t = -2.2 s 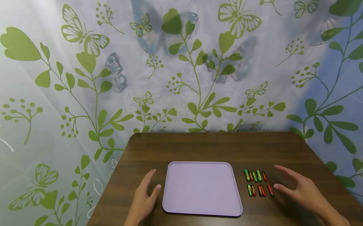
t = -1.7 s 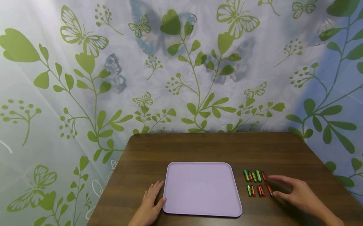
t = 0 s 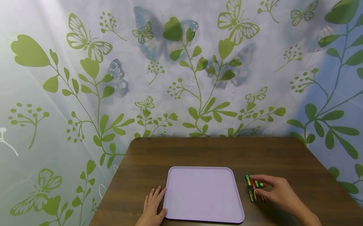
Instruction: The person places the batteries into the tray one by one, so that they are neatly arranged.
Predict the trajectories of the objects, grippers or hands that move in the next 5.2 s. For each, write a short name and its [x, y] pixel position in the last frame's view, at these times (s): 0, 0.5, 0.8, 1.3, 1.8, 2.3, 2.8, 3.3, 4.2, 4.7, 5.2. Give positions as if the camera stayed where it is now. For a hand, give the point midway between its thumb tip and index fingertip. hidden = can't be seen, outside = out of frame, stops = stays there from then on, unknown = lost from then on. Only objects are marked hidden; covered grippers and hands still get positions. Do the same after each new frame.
red and black battery: [253, 184] [227, 179] [214, 178] [191, 179] [174, 182] [168, 189] [170, 190] [167, 187] stops
right hand: [255, 186] [230, 181] [215, 179] [193, 180] [175, 184] [169, 191] [170, 190] [188, 187] [234, 184] [255, 190] [265, 196]

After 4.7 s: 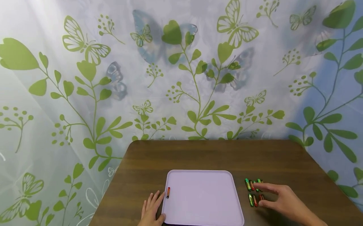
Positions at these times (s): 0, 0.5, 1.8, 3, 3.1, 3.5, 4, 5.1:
red and black battery: [269, 201] [269, 201] [266, 199] [212, 192] [209, 191] [193, 190] [176, 195] [171, 195]
right hand: [259, 195] [269, 200] [268, 199] [214, 193] [210, 192] [195, 191] [176, 195] [174, 194]

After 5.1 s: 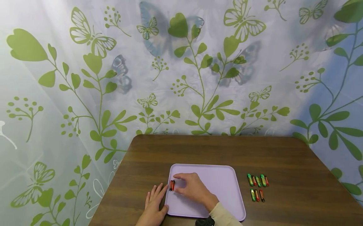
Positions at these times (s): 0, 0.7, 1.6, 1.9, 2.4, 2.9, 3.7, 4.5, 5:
red and black battery: [262, 195] [262, 195] [262, 195] [262, 195] [262, 195] [263, 195] [236, 181] [194, 179] [178, 185]
right hand: [177, 185] [208, 178] [255, 186] [261, 191] [264, 195] [262, 197] [238, 183] [195, 181] [179, 186]

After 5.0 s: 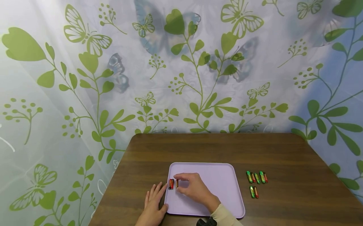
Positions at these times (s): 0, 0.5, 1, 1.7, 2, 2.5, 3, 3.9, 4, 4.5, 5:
red and black battery: [256, 192] [256, 192] [256, 192] [256, 192] [256, 192] [256, 192] [256, 192] [256, 192] [256, 192] [256, 190] [241, 183]
right hand: [178, 184] [174, 185] [174, 185] [190, 182] [201, 181] [220, 181] [237, 185] [254, 191] [254, 192] [256, 192] [242, 184]

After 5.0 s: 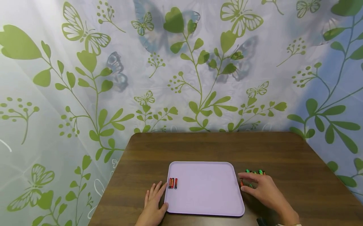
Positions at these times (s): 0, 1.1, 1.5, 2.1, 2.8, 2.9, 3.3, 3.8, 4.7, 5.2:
red and black battery: [242, 183] [193, 177] [184, 180] [178, 182] stops
right hand: [243, 183] [194, 178] [184, 182] [178, 184] [178, 183] [179, 182] [191, 179] [211, 179] [237, 183] [246, 185]

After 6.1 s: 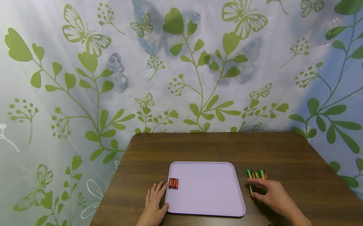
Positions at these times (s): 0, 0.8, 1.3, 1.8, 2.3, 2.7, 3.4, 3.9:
green and yellow battery: [251, 189] [224, 177] [204, 174] [190, 178] [182, 181] stops
right hand: [252, 190] [226, 178] [206, 175] [190, 179] [183, 182] [181, 182] [187, 180] [209, 180]

